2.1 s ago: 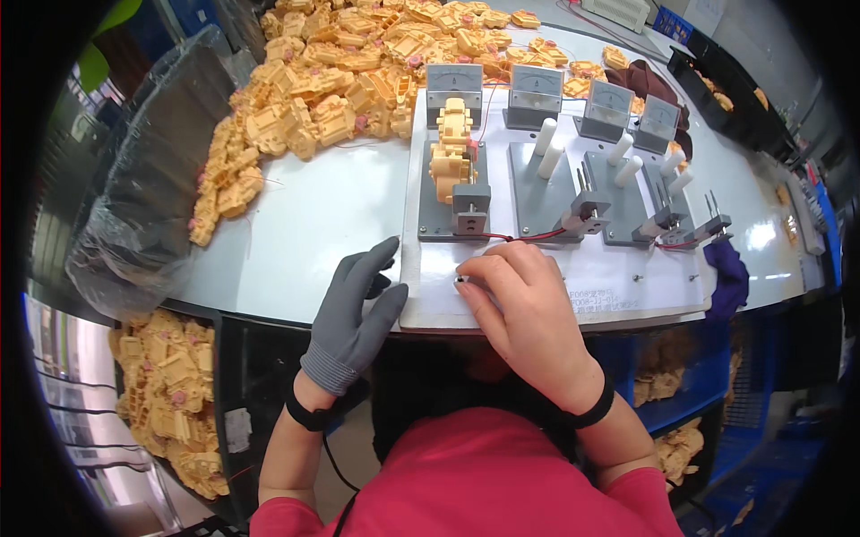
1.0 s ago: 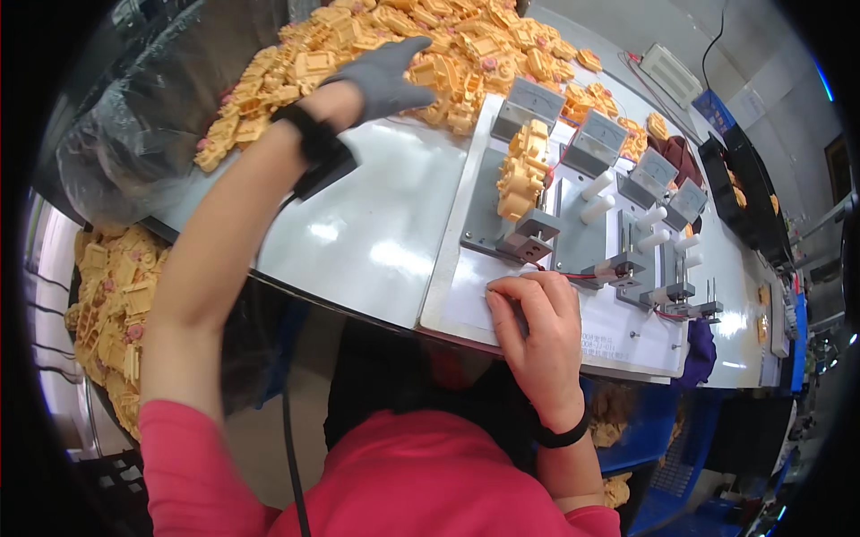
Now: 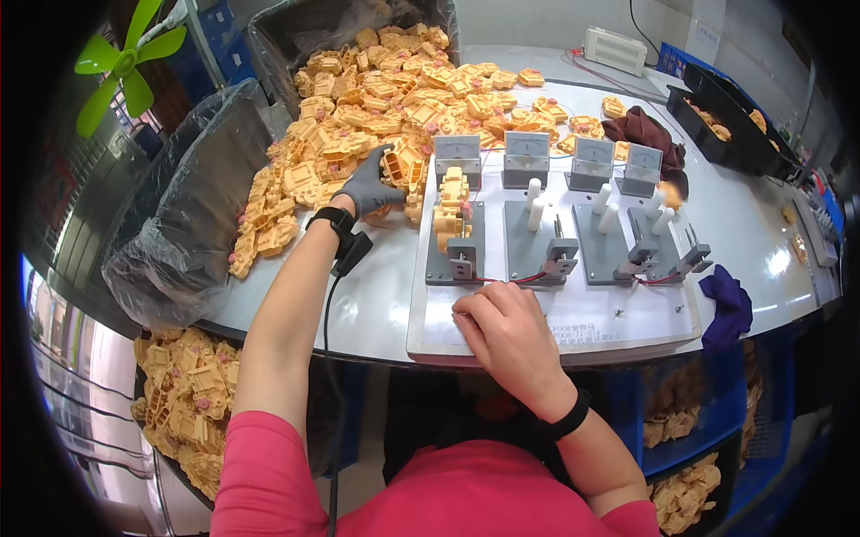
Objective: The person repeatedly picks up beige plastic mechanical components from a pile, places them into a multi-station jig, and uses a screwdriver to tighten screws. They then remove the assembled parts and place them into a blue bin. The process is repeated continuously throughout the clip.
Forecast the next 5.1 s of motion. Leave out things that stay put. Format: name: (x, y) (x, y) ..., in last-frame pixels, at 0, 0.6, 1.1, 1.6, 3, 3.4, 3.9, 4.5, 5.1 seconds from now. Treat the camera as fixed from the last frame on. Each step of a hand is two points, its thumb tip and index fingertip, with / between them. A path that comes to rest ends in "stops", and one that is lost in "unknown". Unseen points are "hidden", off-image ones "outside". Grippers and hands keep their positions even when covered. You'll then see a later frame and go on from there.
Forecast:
beige plastic gearbox: (402, 166) (390, 160) (301, 187) (405, 166) (538, 192) (538, 209) stops
left hand: (403, 197)/(391, 147) (385, 169)/(373, 153) (260, 187)/(322, 156) (422, 217)/(395, 144) (493, 227)/(557, 210) (440, 244)/(473, 176) (402, 308)/(401, 287) (406, 308)/(407, 289) (410, 309)/(408, 282)
right hand: (463, 318)/(466, 312) (464, 317)/(467, 310) (580, 293)/(594, 264) (560, 286)/(571, 252) (544, 305)/(558, 273) (566, 295)/(575, 282) (549, 327)/(553, 317) unknown

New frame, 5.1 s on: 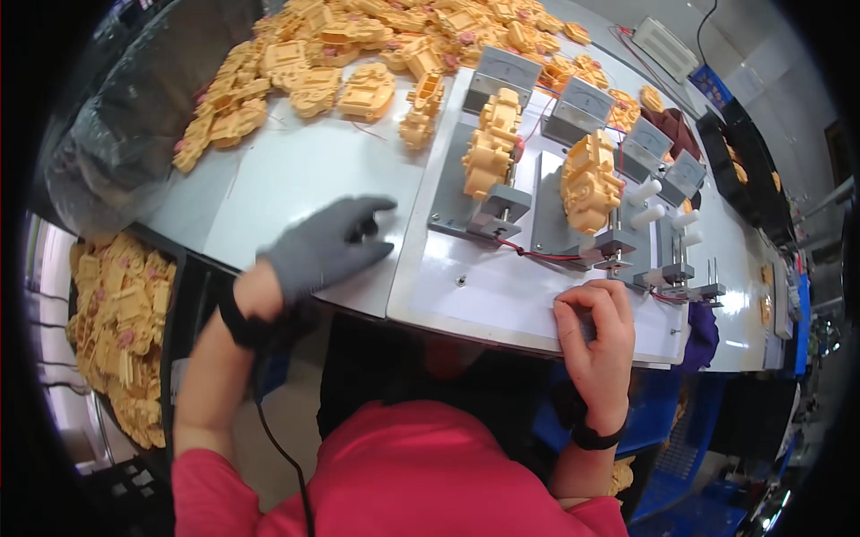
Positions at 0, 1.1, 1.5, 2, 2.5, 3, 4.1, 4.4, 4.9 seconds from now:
beige plastic gearbox: (422, 110) (579, 31) (642, 73) (661, 139) (670, 208) (658, 214) stops
left hand: (386, 246)/(389, 210) outside/(548, 55) (632, 20)/(606, 75) (635, 125)/(655, 129) (658, 189)/(676, 205) (634, 222)/(715, 208) (423, 285)/(432, 251) (427, 284)/(436, 250) (428, 284)/(439, 263)
right hand: (559, 311)/(566, 303) (654, 285)/(677, 264) (648, 290)/(669, 273) (644, 295)/(657, 287) (641, 298)/(657, 290) (659, 294)/(673, 285) (628, 318)/(630, 315) stops

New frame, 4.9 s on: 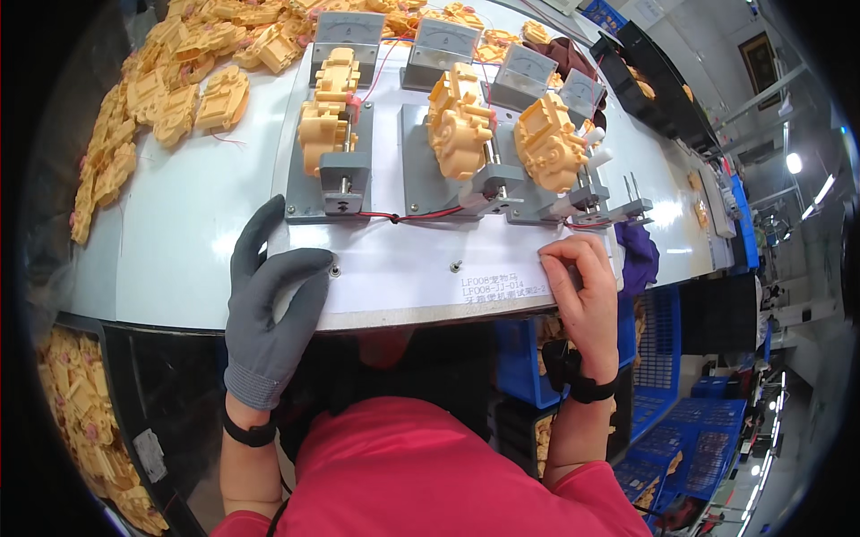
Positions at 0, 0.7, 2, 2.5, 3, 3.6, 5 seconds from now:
left hand: (315, 283)/(319, 257) (318, 286)/(325, 264) (341, 277)/(338, 256) (354, 273)/(351, 260) (353, 278)/(352, 267) (329, 286)/(322, 269) (298, 255)/(297, 242)
right hand: (548, 260)/(550, 253) (546, 265)/(553, 255) (527, 263)/(543, 254) (537, 262)/(535, 280) (548, 259)/(531, 284) (476, 265)/(482, 251) (449, 261)/(463, 253)

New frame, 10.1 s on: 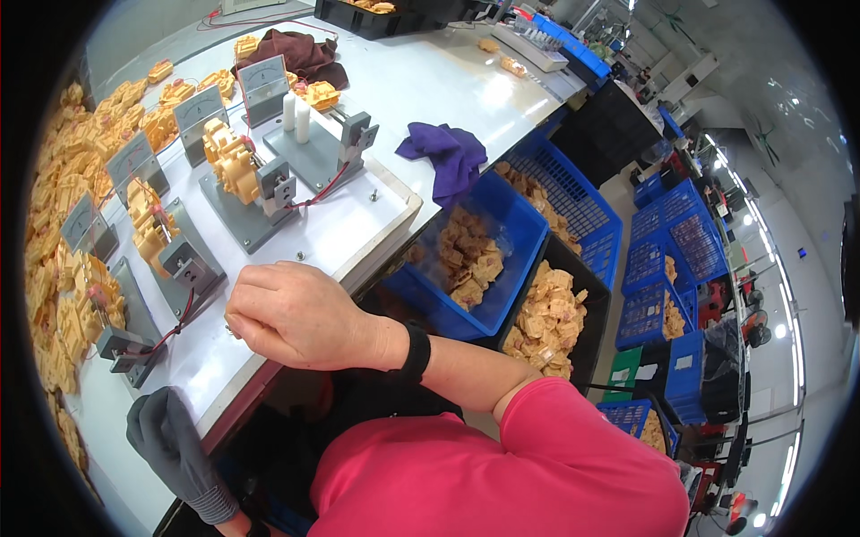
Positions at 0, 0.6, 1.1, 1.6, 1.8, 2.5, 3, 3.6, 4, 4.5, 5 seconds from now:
left hand: (170, 404)/(163, 394) (171, 404)/(163, 394) (188, 404)/(176, 399) (189, 405)/(176, 399) (189, 412)/(178, 404) (193, 407)/(179, 397) (191, 405)/(178, 395) (192, 401)/(179, 394) (186, 406)/(173, 399) (176, 414)/(166, 400) (176, 412)/(167, 400)

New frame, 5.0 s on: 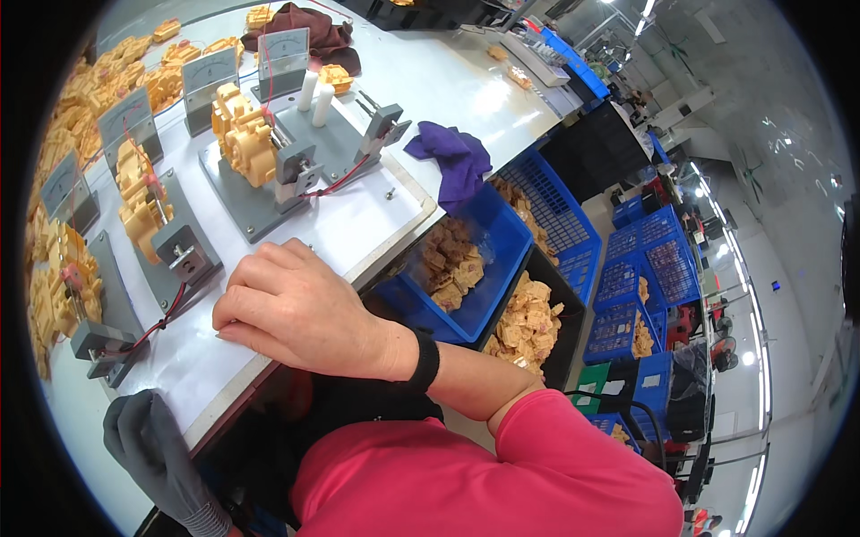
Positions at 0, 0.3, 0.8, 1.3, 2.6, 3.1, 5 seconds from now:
left hand: (154, 412)/(143, 397) (152, 411)/(142, 396) (152, 411)/(141, 394) (148, 407)/(139, 393) (151, 404)/(141, 391) (148, 404)/(139, 390) (137, 397)/(128, 384)

